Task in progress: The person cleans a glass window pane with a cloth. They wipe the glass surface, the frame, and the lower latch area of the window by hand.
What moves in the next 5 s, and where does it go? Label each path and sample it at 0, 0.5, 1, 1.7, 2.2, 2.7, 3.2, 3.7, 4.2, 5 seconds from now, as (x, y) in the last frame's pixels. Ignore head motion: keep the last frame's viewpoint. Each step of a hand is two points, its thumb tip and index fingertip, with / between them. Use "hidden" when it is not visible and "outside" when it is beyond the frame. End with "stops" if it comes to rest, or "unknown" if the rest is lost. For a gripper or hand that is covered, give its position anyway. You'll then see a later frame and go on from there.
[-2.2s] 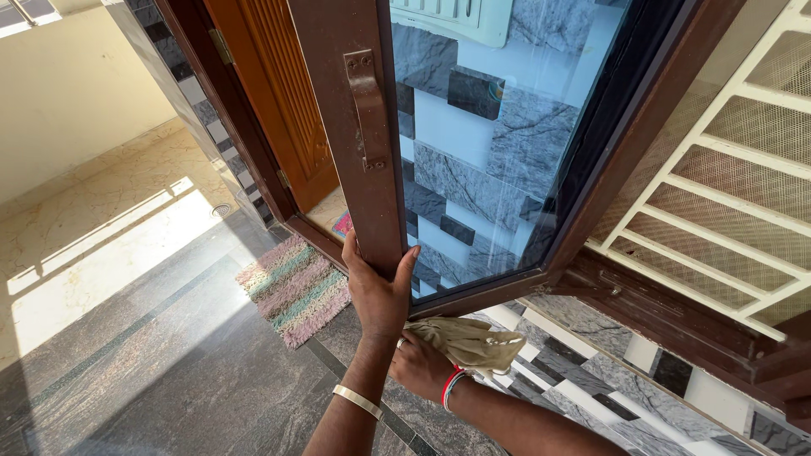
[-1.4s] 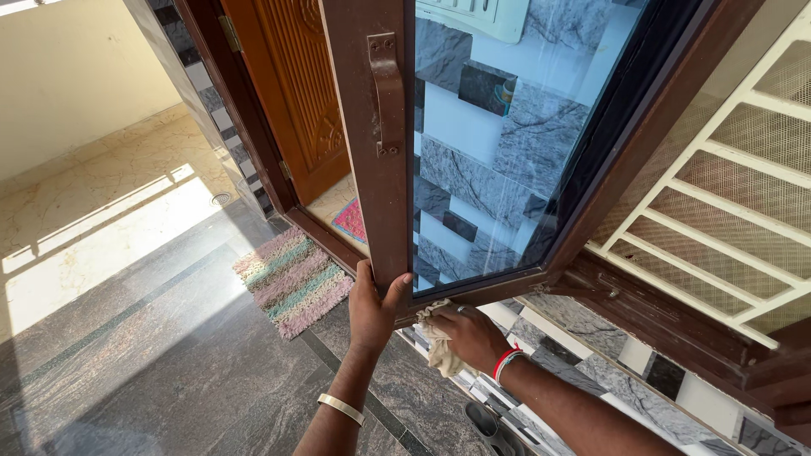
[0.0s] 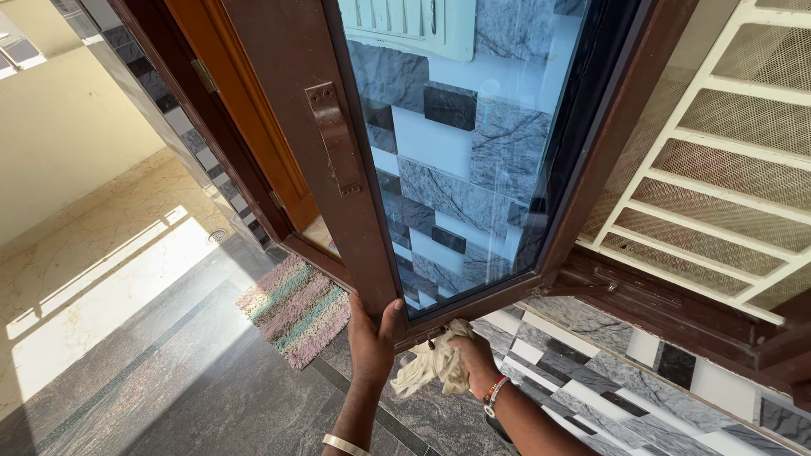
beige cleaning cloth: (433, 362) (437, 354) (518, 335) (561, 351) (604, 368) (638, 234) (583, 277) (577, 252) (570, 257) (573, 251)
brown-framed glass window sash: (456, 152) (451, 146) (440, 141) (395, 144) (375, 148) (381, 137) (434, 110) (436, 107) (465, 81) (465, 81)
brown metal window stay arm: hidden (556, 285) (556, 285) (544, 293) (522, 306) (528, 293) (532, 288) stops
left hand: (397, 297)/(376, 287) (399, 294)/(377, 280) (398, 291)/(375, 277) (442, 320)/(388, 321) (523, 316)/(512, 318) (527, 308)/(514, 297) (623, 187)/(627, 163) (607, 127)/(607, 89) (597, 130)/(603, 92) (593, 132)/(599, 94)
right hand: (458, 336)/(453, 330) (479, 312)/(468, 316) (532, 307)/(540, 298) (555, 330)/(552, 312) (591, 344)/(576, 341) (643, 220)/(661, 192) (578, 233)/(578, 222) (575, 234)/(577, 214) (572, 236)/(569, 223) (577, 239)/(573, 224)

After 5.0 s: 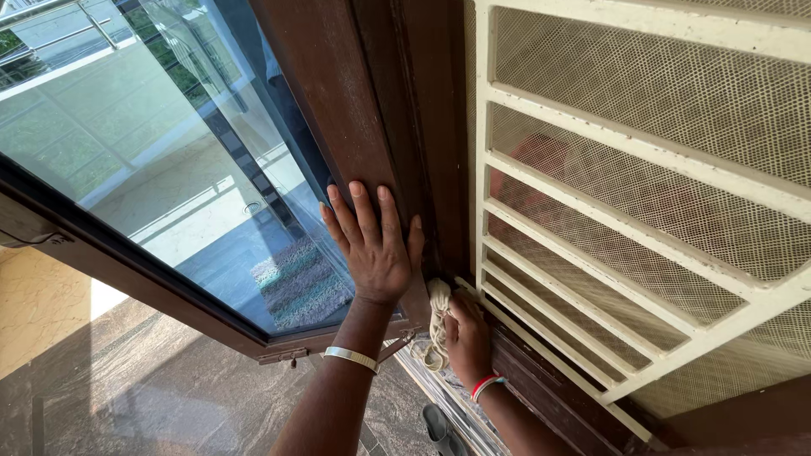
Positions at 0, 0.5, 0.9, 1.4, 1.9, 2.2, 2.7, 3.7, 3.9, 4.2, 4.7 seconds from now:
beige cleaning cloth: (436, 324) (440, 317) (438, 325) (444, 330) (443, 311) (439, 318) (441, 328) (444, 337) (448, 339) stops
left hand: (413, 216)/(381, 187) (412, 217)/(381, 190) (414, 218)/(383, 189) (413, 216)/(379, 186) (412, 218)/(381, 187) (412, 220)/(381, 189) (413, 220)/(380, 190) (419, 224)/(390, 190) (420, 223)/(391, 190) (421, 226)/(394, 193) outside/(623, 430)
right hand: (447, 312)/(447, 294) (449, 300)/(453, 284) (449, 306)/(447, 292) (449, 292)/(437, 279) (453, 297)/(446, 284) (448, 296)/(442, 281) (451, 301)/(446, 290) (444, 291)/(442, 280) (447, 298)/(439, 276) (453, 295)/(446, 284) (453, 300)/(450, 291)

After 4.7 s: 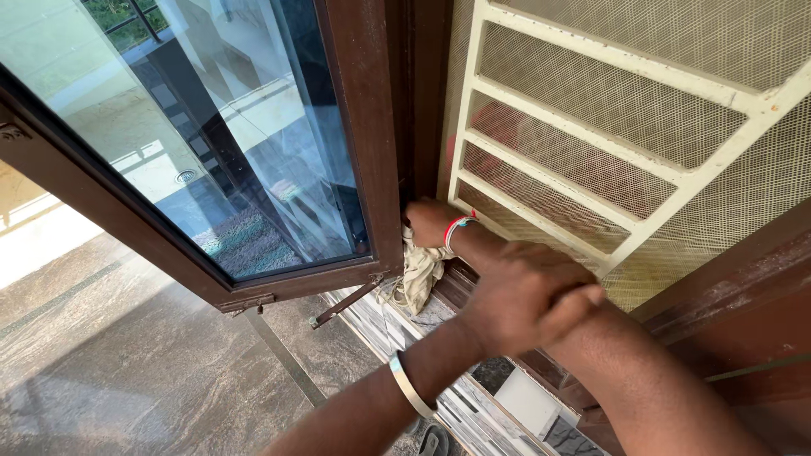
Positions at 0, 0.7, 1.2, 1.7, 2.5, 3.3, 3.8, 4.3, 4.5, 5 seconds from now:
beige cleaning cloth: (419, 271) (412, 281) (415, 279) (420, 279) (416, 272) (413, 255) (411, 246) (415, 245) (416, 265) (415, 268)
brown-framed glass window sash: (228, 133) (228, 133) (228, 133) (228, 133) (215, 152) (203, 128) (191, 117) (179, 91) stops
left hand: (594, 298)/(585, 291) (619, 383)/(611, 357) (580, 372)/(574, 354) (626, 429)/(623, 398) (386, 131)/(382, 70) (404, 124)/(388, 68) (404, 124)/(388, 67) (408, 116)/(380, 48) (419, 67)/outside (390, 65)/outside
right hand: (420, 234)/(417, 227) (415, 241)/(409, 226) (421, 239)/(415, 223) (424, 240)/(418, 225) (415, 228)/(414, 213) (410, 214)/(411, 198) (412, 209)/(411, 191) (413, 212)/(411, 200) (414, 225)/(408, 222) (420, 230)/(414, 218)

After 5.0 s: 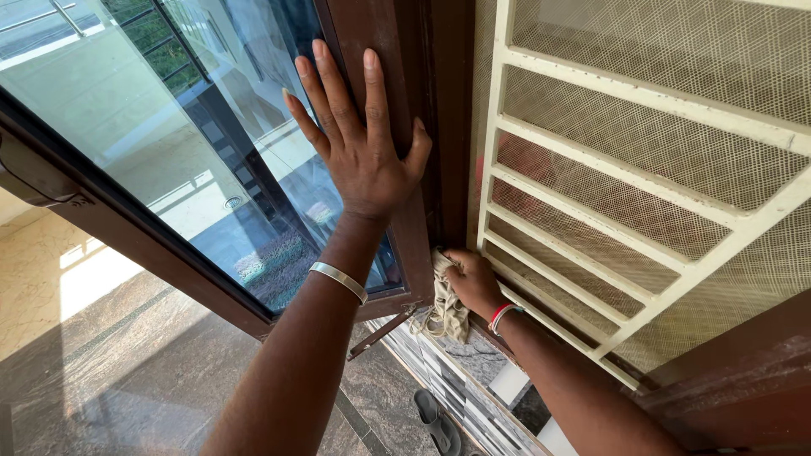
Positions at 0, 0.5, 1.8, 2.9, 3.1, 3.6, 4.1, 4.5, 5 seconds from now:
beige cleaning cloth: (446, 301) (446, 300) (444, 252) (447, 284) (445, 286) (443, 282) (443, 292) (440, 251) (443, 283)
right hand: (449, 264)/(443, 251) (450, 270)/(448, 256) (447, 261)/(448, 250) (442, 247)/(442, 238) (443, 246)/(442, 229) (444, 242)/(441, 225) (447, 257)/(441, 241) (444, 239)/(442, 219) (446, 240)/(439, 230)

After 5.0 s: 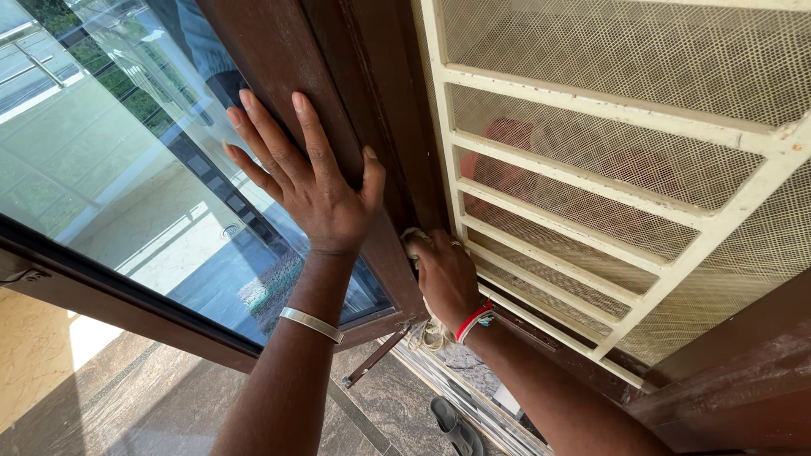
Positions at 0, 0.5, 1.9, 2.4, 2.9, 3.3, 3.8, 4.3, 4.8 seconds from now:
beige cleaning cloth: (423, 299) (429, 305) (423, 307) (425, 315) (420, 303) (427, 305) (427, 318) (419, 297) (419, 304)
right hand: (422, 256)/(414, 246) (424, 252)/(417, 236) (414, 248)/(406, 233) (415, 252)/(407, 238) (410, 239)/(412, 228) (422, 258)/(426, 249) (428, 285)/(433, 273) (418, 274)/(418, 252) (420, 266)/(415, 246)

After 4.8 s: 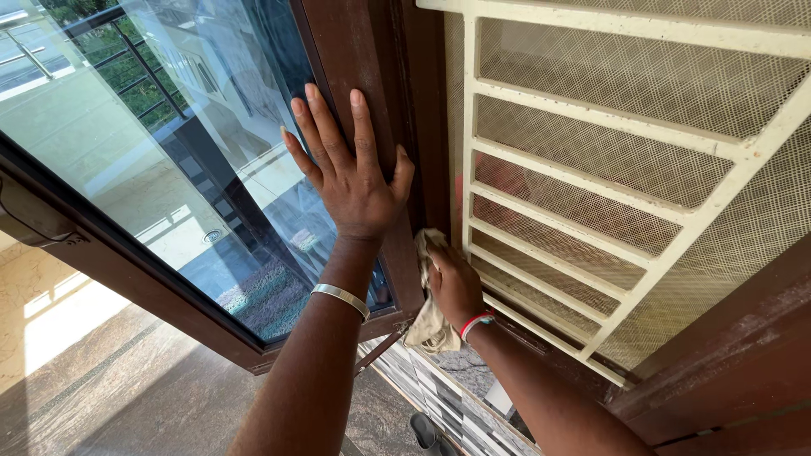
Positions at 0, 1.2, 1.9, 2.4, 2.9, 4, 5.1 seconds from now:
beige cleaning cloth: (430, 298) (431, 304) (433, 316) (436, 307) (439, 304) (429, 272) (430, 287)
left hand: (393, 141)/(354, 91) (390, 142)/(352, 91) (391, 139)/(351, 89) (388, 138)/(347, 92) (388, 137)/(345, 89) (383, 139)/(337, 91) (384, 135)/(337, 86)
right hand: (432, 262)/(428, 243) (434, 280)/(430, 257) (430, 299)/(432, 285) (433, 282)/(431, 270) (432, 280)/(426, 267) (431, 269)/(426, 255) (433, 269)/(426, 262)

